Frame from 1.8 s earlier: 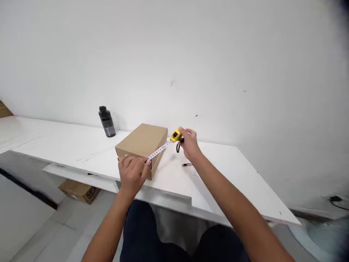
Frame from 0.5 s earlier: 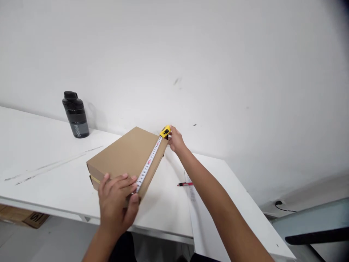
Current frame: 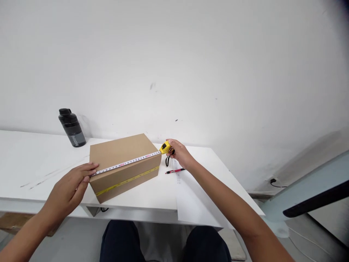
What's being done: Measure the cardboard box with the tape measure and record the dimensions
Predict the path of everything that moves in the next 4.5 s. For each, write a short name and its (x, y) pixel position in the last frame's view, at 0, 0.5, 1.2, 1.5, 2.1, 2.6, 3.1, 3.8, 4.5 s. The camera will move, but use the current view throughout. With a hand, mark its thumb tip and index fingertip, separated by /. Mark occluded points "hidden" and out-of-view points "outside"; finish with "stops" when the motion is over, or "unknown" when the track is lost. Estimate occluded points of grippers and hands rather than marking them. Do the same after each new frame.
brown cardboard box with yellow tape: (125, 165) (130, 167) (135, 170) (138, 173) (138, 173) (132, 169) (136, 170) (149, 173) (149, 173)
yellow tape measure: (165, 148) (167, 149) (177, 162) (180, 160) (195, 196) (213, 208) (221, 200) (176, 209) (194, 181)
left hand: (88, 181)/(97, 172) (96, 182)/(97, 170) (93, 185)/(99, 177) (98, 177)/(101, 173) (170, 203)/(176, 202) (178, 177)/(176, 164) (137, 198)/(144, 180) (150, 219)/(160, 218) (112, 203)/(122, 190)
right hand: (168, 141)/(167, 141) (167, 138)/(167, 145) (178, 150)/(176, 157) (180, 146)/(175, 155) (209, 195)/(197, 188) (231, 200)/(215, 202) (238, 193)/(223, 195) (189, 195)/(176, 199) (203, 174)/(192, 169)

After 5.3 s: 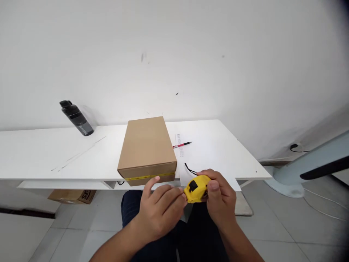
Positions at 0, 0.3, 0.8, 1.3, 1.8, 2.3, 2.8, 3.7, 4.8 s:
brown cardboard box with yellow tape: (147, 151) (147, 151) (148, 156) (151, 145) (151, 141) stops
yellow tape measure: (197, 189) (208, 189) (177, 188) (186, 198) (172, 175) (160, 174) (184, 134) (193, 142) (193, 170)
left hand: (183, 202)/(192, 200) (169, 196)/(173, 180) (140, 201)/(131, 175) (156, 163)/(162, 148) (166, 194)/(165, 189) (149, 187)/(149, 184) (120, 162)/(125, 158) (132, 168)/(137, 163) (194, 174)/(192, 162)
right hand: (209, 179)/(196, 176) (219, 175)/(207, 178) (169, 171)/(169, 169) (176, 177)/(174, 184) (178, 163)/(171, 160) (161, 163)/(160, 161) (193, 119)/(184, 122) (208, 132)/(193, 130) (185, 139)/(186, 135)

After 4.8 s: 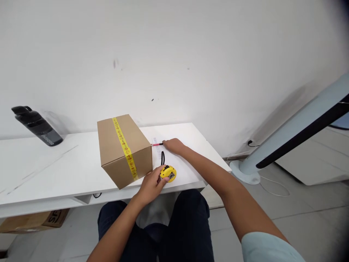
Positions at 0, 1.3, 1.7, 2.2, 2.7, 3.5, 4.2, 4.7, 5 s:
yellow tape measure: (168, 174) (153, 184) (153, 184) (152, 185) (152, 185) (153, 185) (161, 187) (148, 185) (150, 146)
red and black pen: (157, 144) (170, 152) (170, 151) (169, 151) (166, 150) (162, 150) (144, 160) stops
left hand: (168, 178)/(167, 166) (153, 175)/(159, 177) (153, 175)/(159, 178) (153, 175)/(159, 178) (152, 175)/(158, 178) (152, 176)/(159, 177) (158, 191)/(156, 177) (137, 199)/(138, 182) (91, 176)/(94, 165)
right hand: (162, 144)/(162, 140) (160, 154)/(167, 160) (161, 153)/(165, 160) (162, 153)/(167, 160) (162, 153)/(168, 159) (161, 152)/(167, 159) (161, 149)/(157, 147) (146, 184)/(143, 176) (149, 152)/(151, 134)

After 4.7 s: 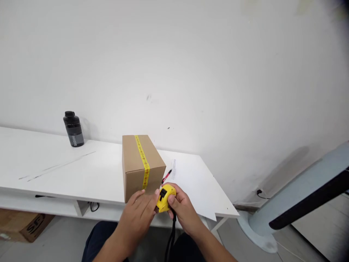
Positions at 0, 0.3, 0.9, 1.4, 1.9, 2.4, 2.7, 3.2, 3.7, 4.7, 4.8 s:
brown cardboard box with yellow tape: (142, 165) (142, 165) (142, 165) (142, 165) (142, 165) (142, 165) (142, 165) (142, 165) (145, 160) (134, 169) (133, 170)
yellow tape measure: (166, 198) (174, 164) (174, 158) (173, 158) (177, 163) (153, 171) (148, 175) (171, 195) (182, 183) (180, 205) (178, 202)
left hand: (155, 208)/(161, 191) (123, 176)/(132, 166) (121, 171)/(128, 166) (120, 171)/(133, 162) (122, 169)/(131, 160) (134, 174)/(138, 164) (133, 183)/(135, 174) (163, 206)/(154, 198) (155, 170)/(153, 158) (110, 177)/(117, 161) (108, 177)/(115, 161)
right hand: (165, 196)/(159, 190) (171, 168)/(173, 154) (174, 158)/(173, 149) (172, 158)/(171, 150) (174, 165)/(176, 155) (147, 174)/(152, 163) (141, 179)/(147, 166) (168, 187)/(167, 185) (188, 175)/(180, 172) (181, 193)/(178, 182) (178, 191)/(175, 182)

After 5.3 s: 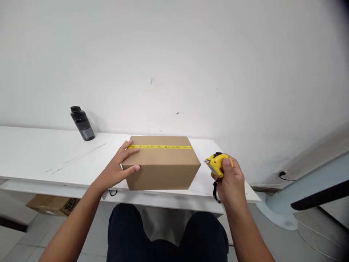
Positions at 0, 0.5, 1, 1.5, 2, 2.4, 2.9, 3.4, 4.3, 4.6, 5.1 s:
yellow tape measure: (219, 164) (178, 185) (214, 158) (214, 155) (215, 154) (214, 154) (213, 153) (221, 158) (193, 192) (200, 189) (182, 159)
left hand: (137, 165)/(139, 151) (148, 187)/(157, 184) (117, 161)/(123, 157) (118, 166)/(129, 158) (125, 167)/(131, 157) (117, 164)/(127, 156) (120, 162)/(132, 153) (112, 162)/(121, 162) (122, 183)/(120, 171) (125, 198)/(128, 183) (161, 206)/(155, 186)
right hand: (224, 157)/(218, 156) (174, 186)/(176, 168) (223, 155)/(215, 146) (219, 154)/(212, 144) (218, 153)/(214, 144) (216, 154)/(214, 143) (215, 152)/(212, 142) (227, 155)/(223, 146) (192, 180)/(190, 171) (198, 174)/(190, 160) (187, 147)/(177, 152)

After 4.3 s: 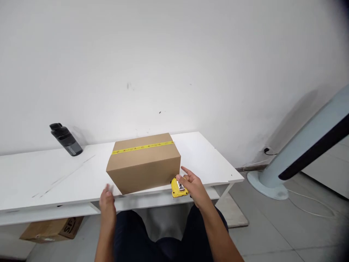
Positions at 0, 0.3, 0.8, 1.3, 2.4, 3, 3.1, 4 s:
yellow tape measure: (179, 187) (181, 183) (162, 158) (152, 187) (162, 191) (163, 195) (162, 195) (172, 194)
left hand: (111, 194)/(108, 182) (113, 208)/(116, 192) (150, 208)/(140, 189) (133, 198)/(139, 189) (120, 168)/(121, 158) (121, 168)/(121, 160) stops
right hand: (175, 176)/(177, 168) (176, 169)/(171, 158) (163, 146)/(158, 153) (141, 201)/(148, 166) (153, 193)/(157, 178) (154, 196)/(155, 181) (154, 197)/(153, 182) (164, 201)/(170, 187)

